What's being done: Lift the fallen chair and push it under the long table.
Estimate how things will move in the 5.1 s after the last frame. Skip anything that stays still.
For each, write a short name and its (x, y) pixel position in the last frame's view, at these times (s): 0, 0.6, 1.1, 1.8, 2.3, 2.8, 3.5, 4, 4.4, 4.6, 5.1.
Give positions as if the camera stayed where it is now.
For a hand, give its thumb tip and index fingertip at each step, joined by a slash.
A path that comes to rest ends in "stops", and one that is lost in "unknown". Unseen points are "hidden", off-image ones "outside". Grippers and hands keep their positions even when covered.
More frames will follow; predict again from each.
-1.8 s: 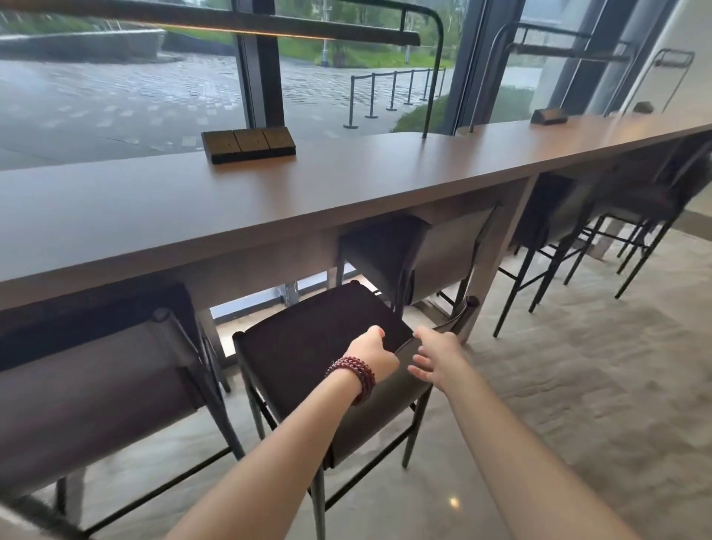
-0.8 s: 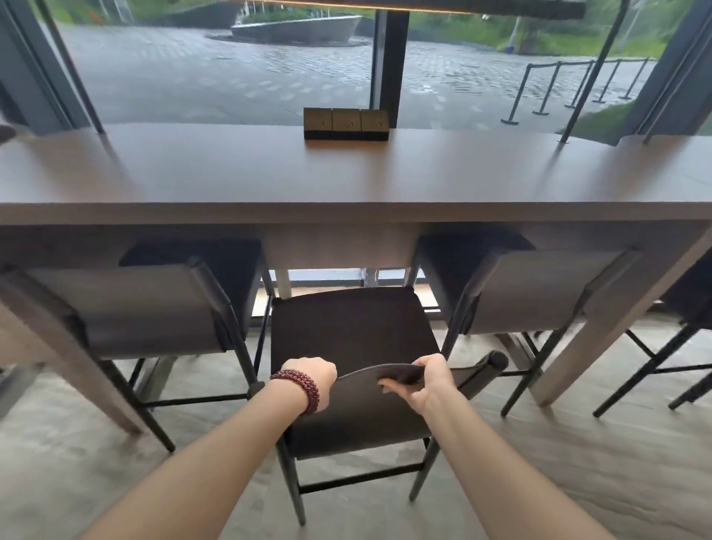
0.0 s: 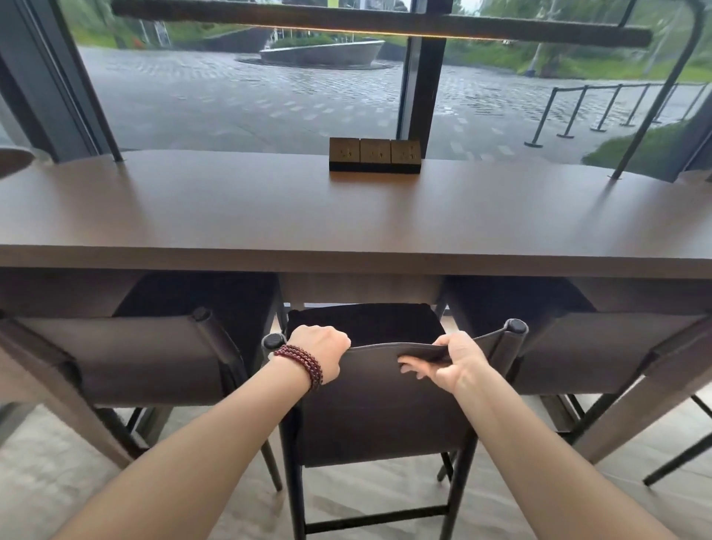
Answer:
dark bar chair with gray backrest: (376, 395) (368, 379) (359, 363) (354, 356) (354, 359) (360, 355) stops
dark bar chair with gray backrest: (567, 347) (567, 347) (567, 347) (567, 347) (567, 347) (567, 347) (567, 347) (553, 351) (529, 356) (523, 360) (507, 366)
left hand: (327, 352)/(334, 350) (323, 332)/(330, 334) (307, 325)/(320, 325) (291, 315)/(306, 312) (287, 324)/(301, 320) (386, 315)/(403, 300) (587, 333)/(595, 315) (607, 331)/(611, 303) (578, 321)/(573, 317) (571, 320)/(569, 319) (572, 328)/(571, 325)
right hand: (428, 352)/(421, 348) (420, 337)/(416, 336) (395, 335)/(394, 327) (386, 326)/(386, 319) (385, 329)/(385, 323) (451, 342)/(444, 343) (644, 345)/(627, 346) (680, 325)/(667, 308) (703, 325)/(693, 323) (699, 322)/(695, 326) (709, 331)/(698, 335)

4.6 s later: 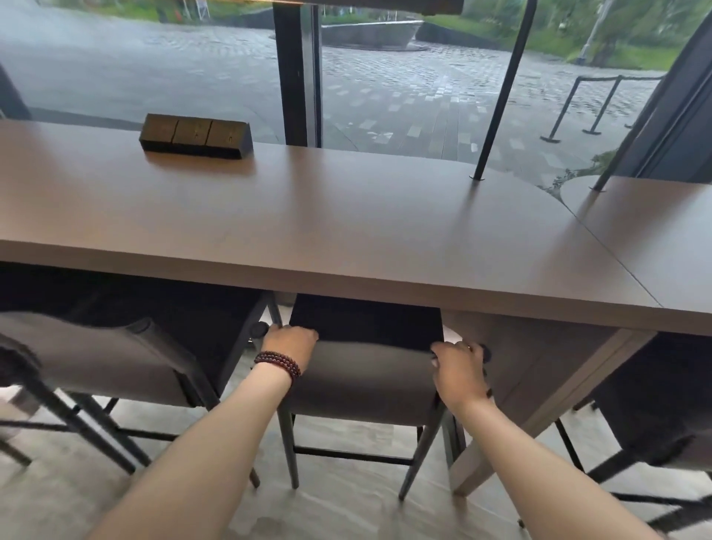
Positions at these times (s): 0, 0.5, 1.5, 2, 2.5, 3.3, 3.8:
dark bar chair with gray backrest: (363, 375) (356, 379) (348, 353) stops
dark bar chair with gray backrest: (664, 410) (664, 410) (664, 410) (664, 410) (664, 410) outside (690, 420)
left hand: (292, 342)/(310, 341) (277, 353)/(297, 348) (354, 366)/(373, 341) (568, 441)/(588, 414) outside outside outside
right hand: (448, 362)/(438, 366) (445, 374)/(431, 378) (427, 378)/(426, 335) (667, 493)/(663, 435) outside outside outside

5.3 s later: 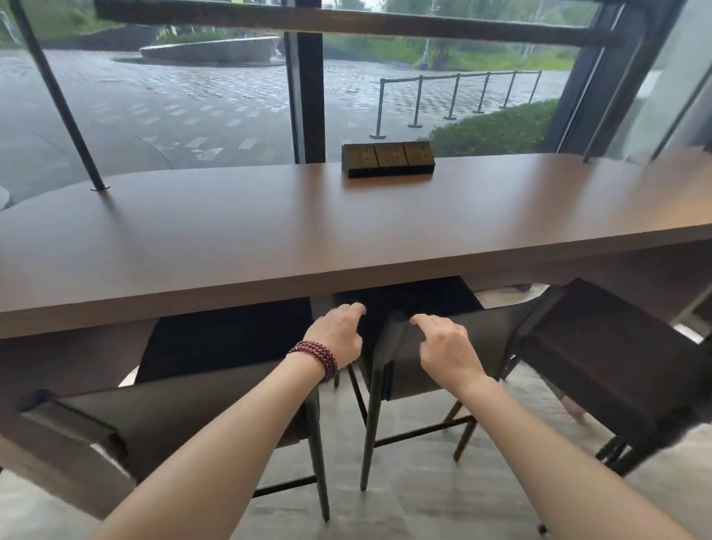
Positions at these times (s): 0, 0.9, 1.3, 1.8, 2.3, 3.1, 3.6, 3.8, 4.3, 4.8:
dark bar chair with gray backrest: (428, 345) (435, 349) (435, 360) (431, 367) (430, 370) (430, 359) stops
left hand: (354, 329)/(363, 306) (419, 326)/(420, 326) (414, 338)/(416, 340) (408, 344)/(409, 345) (415, 350)/(417, 345) (587, 345)/(575, 302) outside outside outside outside
right hand: (431, 339)/(412, 318) (524, 314)/(505, 309) (520, 327)/(509, 328) (515, 331)/(509, 335) (521, 338)/(511, 331) (667, 368)/(653, 322) outside outside outside outside

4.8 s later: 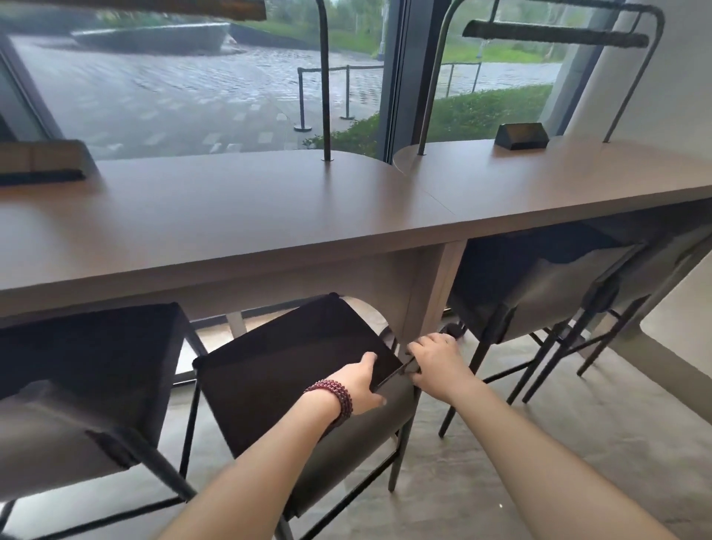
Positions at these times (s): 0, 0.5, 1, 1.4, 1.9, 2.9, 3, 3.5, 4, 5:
dark bar chair with gray backrest: (323, 406) (328, 407) (314, 397) (307, 371) (280, 379) (297, 369) (292, 371) (294, 368) (311, 345) (311, 345)
left hand: (386, 398)/(374, 356) (310, 441)/(315, 431) (276, 421)/(282, 409) (247, 352)/(256, 348) (187, 420)/(201, 392) (223, 358)/(233, 343) (223, 357)/(231, 343) (238, 351)/(243, 335) (295, 330)/(303, 315) (628, 340)/(626, 326)
right hand: (405, 371)/(407, 349) (394, 372)/(405, 351) (378, 357)/(393, 345) (364, 343)/(384, 340) (315, 336)/(334, 330) (338, 322)/(344, 321) (337, 320)/(344, 317) (335, 323)/(337, 317) (326, 322)/(315, 314) (667, 350)/(650, 336)

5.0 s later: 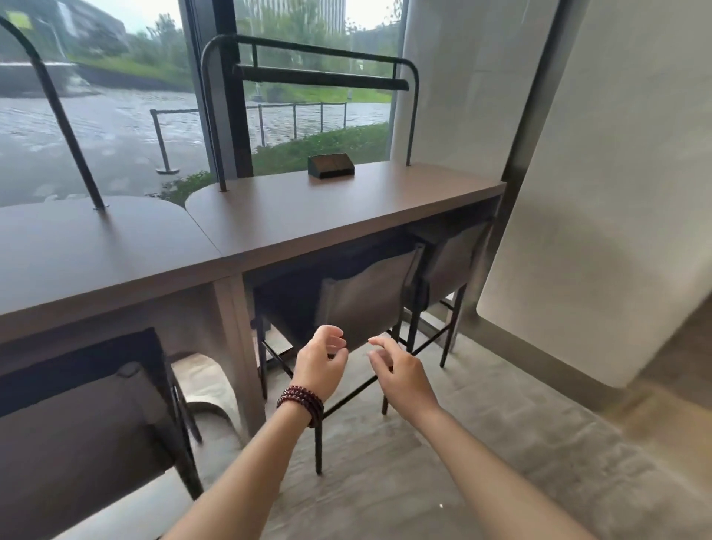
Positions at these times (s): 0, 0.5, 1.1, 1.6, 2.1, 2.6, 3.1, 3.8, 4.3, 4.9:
dark bar chair with gray backrest: (339, 303) (339, 303) (339, 303) (355, 312) (355, 311) (350, 306) stops
dark bar chair with gray backrest: (447, 262) (447, 262) (447, 262) (447, 262) (447, 262) (447, 262) (447, 262) (447, 262) (449, 259) (466, 242)
left hand: (344, 349)/(344, 335) (383, 289)/(371, 296) (378, 258)/(369, 276) (361, 275)/(356, 276) (361, 282)/(361, 275) (366, 270)/(365, 293) (439, 243)/(438, 259) (460, 229)/(451, 247) (447, 243)/(449, 243) (457, 236)/(452, 248)
right hand: (371, 351)/(365, 339) (403, 299)/(403, 290) (399, 260)/(403, 259) (394, 256)/(393, 265) (391, 264)/(388, 268) (397, 256)/(398, 266) (437, 247)/(432, 253) (469, 225)/(469, 234) (467, 232)/(466, 235) (471, 228)/(466, 235)

